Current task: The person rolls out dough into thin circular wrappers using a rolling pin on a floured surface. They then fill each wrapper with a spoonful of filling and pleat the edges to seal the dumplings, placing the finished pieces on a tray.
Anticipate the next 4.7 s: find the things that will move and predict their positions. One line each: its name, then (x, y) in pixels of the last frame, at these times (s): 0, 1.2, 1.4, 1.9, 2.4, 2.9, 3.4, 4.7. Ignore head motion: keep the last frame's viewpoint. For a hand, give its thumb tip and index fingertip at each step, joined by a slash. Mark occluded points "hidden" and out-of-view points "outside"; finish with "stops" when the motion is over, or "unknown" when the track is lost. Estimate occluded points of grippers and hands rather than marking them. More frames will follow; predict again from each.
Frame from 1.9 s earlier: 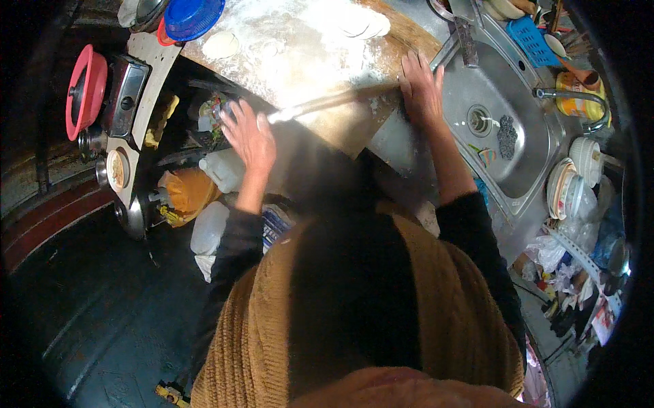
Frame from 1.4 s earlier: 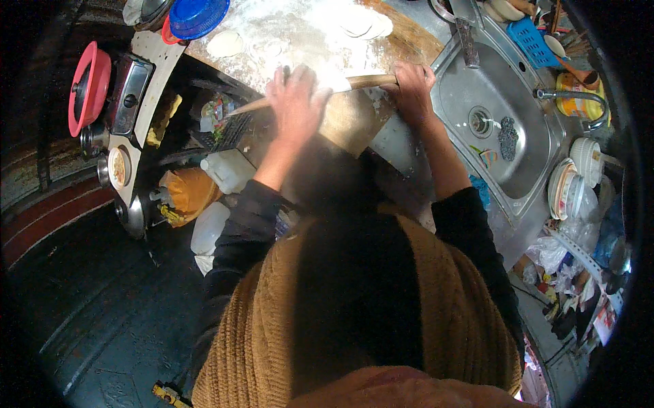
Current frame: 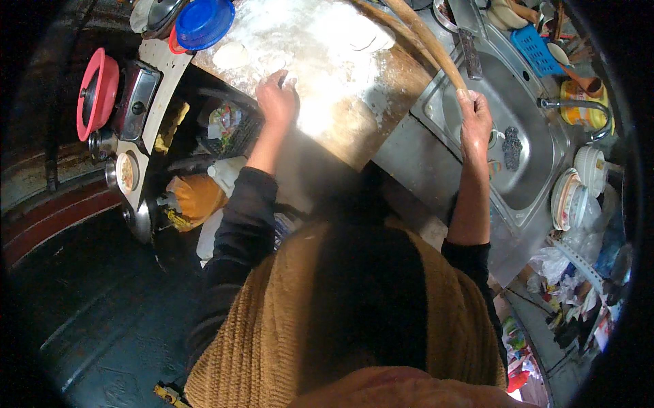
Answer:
long wooden rolling pin: (417, 29) (353, 68) (351, 84) (347, 107) (346, 110) (345, 107) (342, 121) (342, 126)
small round dough wrapper: (285, 78) (352, 120) (345, 121) (343, 122) (340, 117) (341, 118) (339, 107) (336, 115)
left hand: (293, 83)/(287, 74) (352, 120)/(358, 106) (338, 122)/(342, 107) (292, 103)/(266, 86) (289, 105)/(263, 89) (288, 113)/(264, 96) (284, 135)/(262, 118) (286, 154)/(265, 135)
right hand: (460, 91)/(461, 94) (428, 106)/(437, 101) (424, 111)/(432, 106) (411, 105)/(417, 82) (412, 100)/(421, 77) (417, 95)/(425, 74) (407, 89)/(413, 68) (407, 94)/(407, 72)

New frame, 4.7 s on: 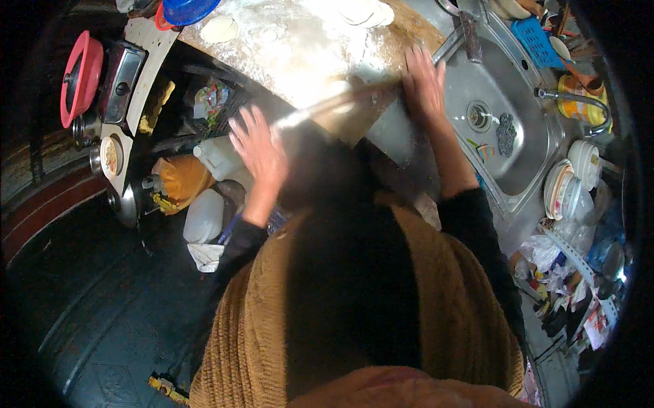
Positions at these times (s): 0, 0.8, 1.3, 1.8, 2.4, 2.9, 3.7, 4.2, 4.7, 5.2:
long wooden rolling pin: (335, 101) (336, 103) (331, 104) (334, 83) (428, 21) (419, 23) (342, 82) (349, 69) (348, 87) (351, 78)
small round dough wrapper: (329, 90) (331, 87) (336, 101) (345, 83) (367, 12) (360, 10) stops
small round dough wrapper: hidden hidden hidden hidden hidden (301, 45) (339, 85) (350, 77) (342, 83) (345, 87)
left hand: (275, 129)/(254, 109) (275, 132)/(253, 113) (271, 124)/(253, 104) (336, 83)/(329, 75) (354, 15)/(354, 3) (312, 56)/(314, 43) (289, 72)/(278, 48) (290, 66)/(276, 46) (285, 97)/(270, 74) (299, 89)/(280, 67)
right hand: (405, 72)/(406, 50) (405, 69)/(407, 47) (402, 91)/(408, 69) (411, 88)/(417, 80) (462, 93)/(465, 97) (454, 90)/(459, 92) (419, 104)/(427, 96) (425, 78)/(437, 60) (420, 71)/(432, 52) (412, 87)/(418, 76)

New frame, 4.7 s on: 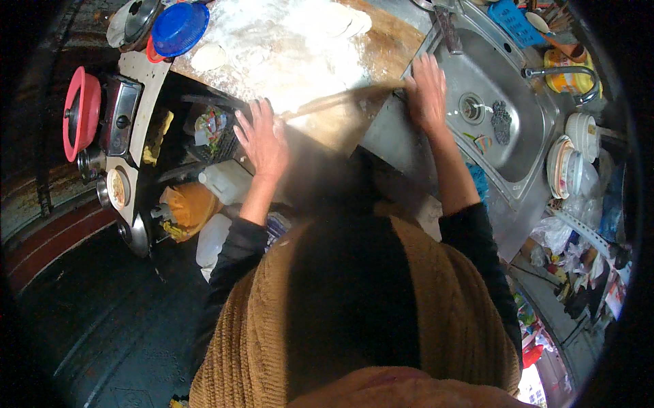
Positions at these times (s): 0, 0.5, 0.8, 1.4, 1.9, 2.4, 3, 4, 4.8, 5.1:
long wooden rolling pin: (337, 99) (339, 90) (338, 59) (346, 96) (342, 74) (346, 91) (336, 72) (423, 18) (348, 32) (321, 71)
small round dough wrapper: (331, 96) (335, 100) (339, 91) (336, 88) (336, 87) (335, 88) (333, 73) (339, 25) stops
small round dough wrapper: (254, 57) (254, 57) (254, 57) (254, 57) (254, 57) (254, 57) (254, 57) (254, 57) (308, 81) (306, 94)
left hand: (278, 117)/(261, 96) (291, 107)/(270, 89) (334, 95)/(329, 80) (291, 99)/(264, 80) (282, 85)/(253, 74) (287, 97)/(259, 83) (275, 74)/(251, 61) (327, 27)/(327, 13) (305, 91)/(317, 80) (260, 88)/(247, 70)
right hand: (405, 73)/(414, 53) (400, 91)/(403, 78) (411, 86)/(417, 76) (409, 79)/(413, 57) (403, 55)/(407, 33) (411, 69)/(417, 48) (396, 69)/(405, 52) (455, 74)/(454, 84) (419, 78)/(426, 79) (390, 75)/(399, 66)

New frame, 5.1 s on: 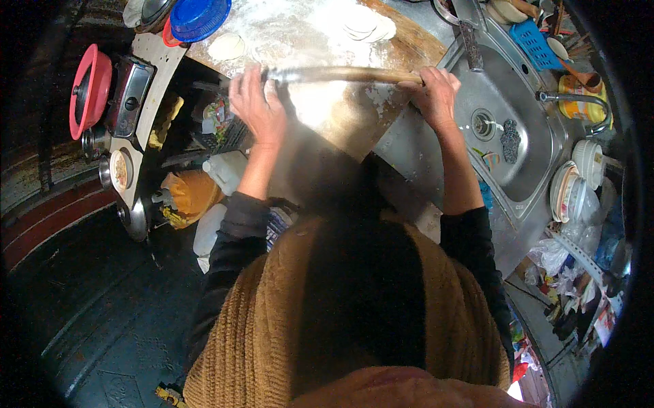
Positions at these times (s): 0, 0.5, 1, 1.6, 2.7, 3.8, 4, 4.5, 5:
long wooden rolling pin: (339, 73) (344, 90) (344, 76) (344, 77) (341, 75) (343, 80) (342, 92) (331, 103) (337, 99)
small round dough wrapper: (322, 95) (322, 91) (324, 92) (325, 92) (320, 90) (321, 84) (321, 80) (326, 75) (351, 42)
left hand: (276, 85)/(265, 66) (282, 92)/(258, 73) (277, 82)/(253, 68) (273, 91)/(247, 78) (270, 93)/(247, 81) (267, 101)/(247, 88) (270, 107)/(251, 91) (321, 84)/(325, 74) (341, 32)/(339, 30)
right hand: (407, 83)/(417, 76) (407, 74)/(415, 51) (408, 65)/(417, 46) (398, 58)/(407, 37) (404, 52)/(412, 35) (412, 60)/(418, 39) (414, 75)/(420, 54) (398, 99)/(394, 87) (407, 110)/(405, 99)

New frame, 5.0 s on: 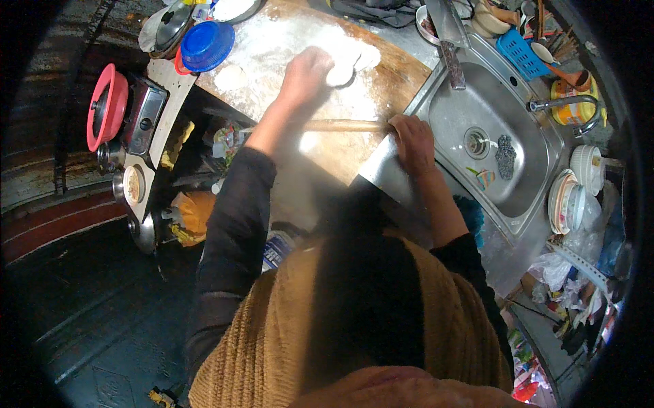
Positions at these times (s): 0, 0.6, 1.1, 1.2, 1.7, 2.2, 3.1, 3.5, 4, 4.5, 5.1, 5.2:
long wooden rolling pin: (329, 125) (329, 112) (314, 62) (321, 63) (350, 19) (361, 20) hidden hidden hidden hidden hidden hidden
lump of white dough: (231, 78) (217, 85) (242, 85) (244, 83) (249, 80) (248, 95) (393, 175) (438, 264) (445, 323) (489, 352) (515, 345) (516, 349)
small round dough wrapper: (340, 71) (351, 52) (351, 52) (351, 52) (351, 52) (351, 52) (351, 52) (351, 52) (351, 52) hidden hidden hidden
left hand: (330, 63)/(329, 61) (229, 69)/(221, 66) (258, 81)/(242, 75) (262, 85)/(244, 74) (268, 89)/(253, 73) (250, 81)/(263, 75) (376, 174)/(396, 155) (434, 250)/(443, 245) (449, 320)/(451, 317) (497, 343)/(494, 337) (521, 339)/(517, 338) (522, 343)/(517, 341)
right hand: (395, 134)/(392, 124) (403, 147)/(404, 137) (350, 121)/(354, 111) (350, 112)/(356, 103) (410, 56)/(409, 45) (413, 54)/(415, 42) (405, 181)/(399, 164) (436, 260)/(445, 250) (449, 322)/(453, 319) (464, 359)/(467, 351) (440, 382)/(439, 378) (434, 383)/(432, 378)

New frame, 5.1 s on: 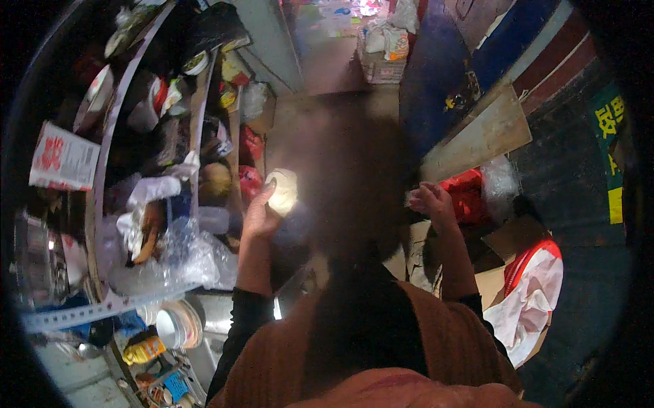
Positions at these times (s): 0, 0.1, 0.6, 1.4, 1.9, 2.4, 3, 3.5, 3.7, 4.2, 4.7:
lump of white dough: (282, 191) (285, 170) (269, 124) (295, 41) (322, 17) outside outside outside outside outside outside
left hand: (272, 183)/(280, 175) (274, 163)/(283, 157) (261, 116)/(264, 116) (289, 35)/(295, 38) (315, 10)/(321, 15) outside outside outside outside outside outside
right hand: (424, 186)/(421, 183) (431, 183)/(429, 182) (394, 108)/(391, 110) (413, 89)/(413, 94) (372, 28)/(370, 32) (391, 18)/(389, 23) outside/(383, 2) (397, 0)/(398, 5) outside outside outside

